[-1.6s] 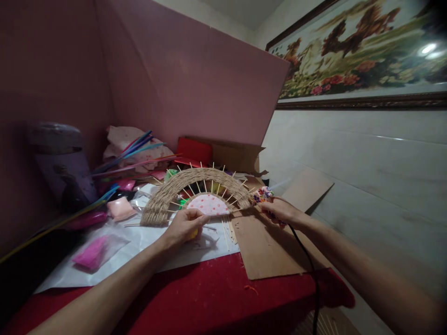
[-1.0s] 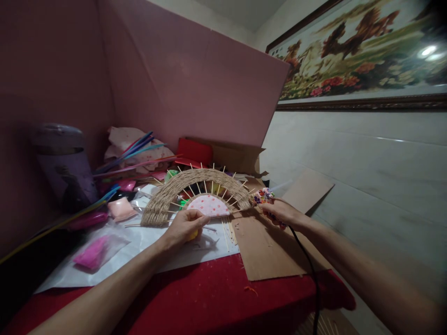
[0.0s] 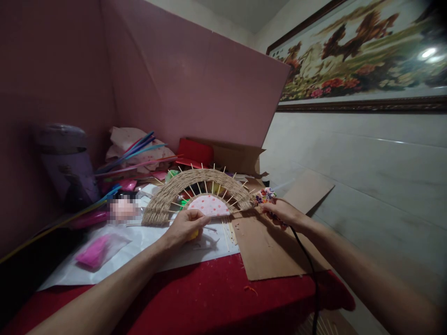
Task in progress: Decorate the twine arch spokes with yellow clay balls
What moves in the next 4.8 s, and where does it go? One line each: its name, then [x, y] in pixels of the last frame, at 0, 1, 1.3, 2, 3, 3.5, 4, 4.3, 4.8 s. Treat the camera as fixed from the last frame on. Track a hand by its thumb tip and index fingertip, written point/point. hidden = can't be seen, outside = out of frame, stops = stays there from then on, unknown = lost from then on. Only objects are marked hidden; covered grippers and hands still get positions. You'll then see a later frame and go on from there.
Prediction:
woven twine arch with wooden spokes: [201, 178] [201, 178] [201, 178] [201, 178] [200, 178] [192, 176] [185, 177] [180, 177] [175, 181]
floral hot glue gun: [266, 198] [267, 198] [269, 198] [278, 196] [260, 235] stops
small yellow clay ball: hidden hidden hidden hidden hidden hidden [220, 200] [234, 183] [241, 185]
yellow clay lump: [195, 234] [195, 235] [195, 235] [195, 235] [194, 236] [195, 236] [208, 220] hidden hidden
left hand: [212, 216]/[205, 225] [212, 217]/[204, 226] [212, 217]/[204, 226] [213, 217]/[204, 225] [213, 219]/[205, 226] [213, 216]/[204, 224] [225, 202]/[221, 204] [237, 185]/[236, 186] [240, 186]/[241, 185]
right hand: [261, 207]/[267, 212] [261, 206]/[269, 214] [260, 206]/[270, 215] [272, 207]/[275, 208] [270, 209]/[269, 208] [254, 199]/[253, 197] unknown

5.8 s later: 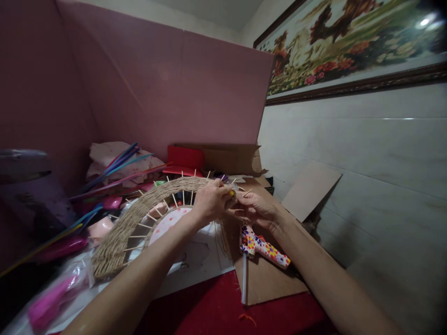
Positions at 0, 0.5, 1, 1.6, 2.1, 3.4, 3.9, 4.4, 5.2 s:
small yellow clay ball: [231, 194] [231, 195] [232, 197] [231, 195] hidden [230, 194] [227, 202] [222, 198] [214, 191]
left hand: [231, 194]/[233, 191] [225, 202]/[232, 192] [226, 204]/[233, 195] [222, 201]/[231, 190] [225, 203]/[233, 193] [215, 198]/[226, 182] [203, 196]/[209, 186] [188, 229]/[194, 225] [197, 225]/[191, 232]
right hand: [235, 197]/[230, 196] [234, 196]/[229, 196] [234, 198]/[232, 198] [235, 198]/[232, 197] [235, 197]/[231, 197] [233, 196]/[234, 205] [234, 205]/[242, 213] unknown

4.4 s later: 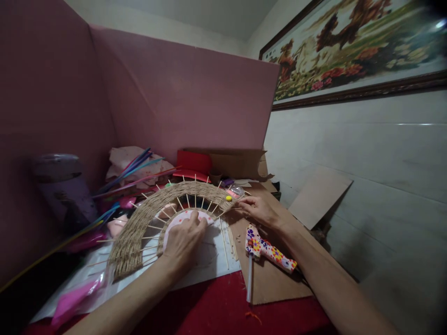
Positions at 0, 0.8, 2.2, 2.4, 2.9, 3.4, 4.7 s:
floral hot glue gun: [264, 248] [264, 248] [332, 154] [248, 178] [215, 183] [219, 180] [211, 183]
small yellow clay ball: [229, 200] [222, 194] stops
left hand: [197, 228]/[202, 225] [206, 225]/[200, 232] [198, 228]/[205, 224] stops

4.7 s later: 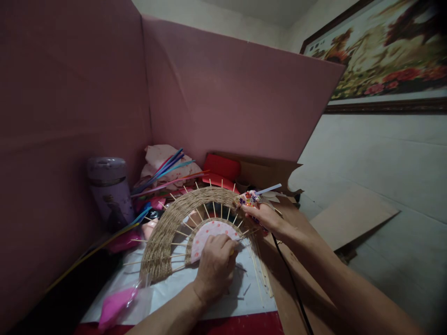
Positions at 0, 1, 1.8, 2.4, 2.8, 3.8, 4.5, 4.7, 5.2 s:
floral hot glue gun: [251, 202] [251, 202] [252, 201] [251, 200] [266, 193] [306, 257] [319, 271] stops
yellow clay lump: hidden hidden hidden hidden [233, 252] [233, 240] [231, 242] [235, 243] [231, 241]
left hand: [233, 251]/[240, 249] [233, 249]/[239, 249] [232, 250]/[239, 250] [232, 250]/[239, 252] [234, 250]/[240, 248] [239, 241]/[240, 238] [240, 240]/[239, 240] [238, 237]/[239, 236] [240, 242]/[235, 240]
right hand: [241, 206]/[249, 216] [244, 208]/[248, 219] [245, 208]/[245, 216] [245, 206]/[244, 207] [259, 195]/[258, 205] [302, 257]/[298, 254] [240, 247]/[236, 243] stops

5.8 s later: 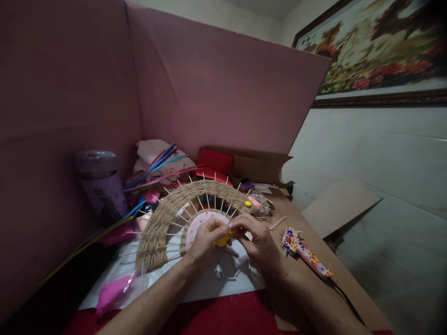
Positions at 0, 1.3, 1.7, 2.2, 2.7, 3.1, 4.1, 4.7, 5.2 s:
small yellow clay ball: hidden hidden [242, 218] [233, 234] hidden hidden [234, 236] [235, 235] [232, 232]
yellow clay lump: [223, 239] [219, 232] [219, 234] [220, 246] [221, 247] stops
left hand: [231, 225]/[228, 231] [229, 236]/[225, 232] [226, 221]/[228, 225] [235, 226]/[229, 239] [233, 225]/[228, 240] [230, 221]/[230, 237] [235, 227]/[230, 241] [233, 226]/[230, 241] [232, 224]/[230, 240]
right hand: [235, 232]/[231, 232] [230, 239]/[227, 241] [249, 216]/[241, 218] [231, 236]/[233, 235] [235, 239]/[225, 236] [234, 237]/[228, 228] [235, 238]/[230, 234] [233, 237]/[229, 230] [233, 236]/[230, 229]

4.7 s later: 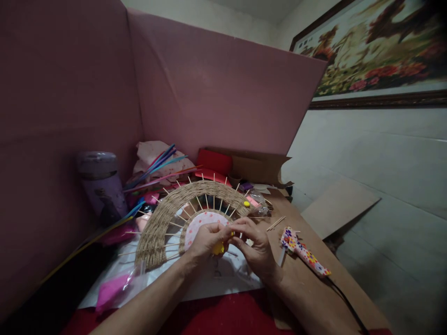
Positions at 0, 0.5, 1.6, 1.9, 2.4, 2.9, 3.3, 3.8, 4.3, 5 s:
small yellow clay ball: [233, 234] [230, 231] [232, 226] [234, 193] [224, 194] stops
left hand: [231, 225]/[228, 240] [230, 223]/[228, 239] [230, 223]/[229, 241] [224, 225]/[222, 231] [215, 220]/[211, 228] stops
right hand: [231, 236]/[227, 229] [231, 234]/[228, 228] [234, 227]/[232, 224] [233, 194]/[232, 194] [226, 193]/[224, 194] [225, 195]/[224, 196] [228, 195]/[224, 193] [232, 202]/[222, 196] [232, 198]/[223, 195] [231, 200]/[224, 199]

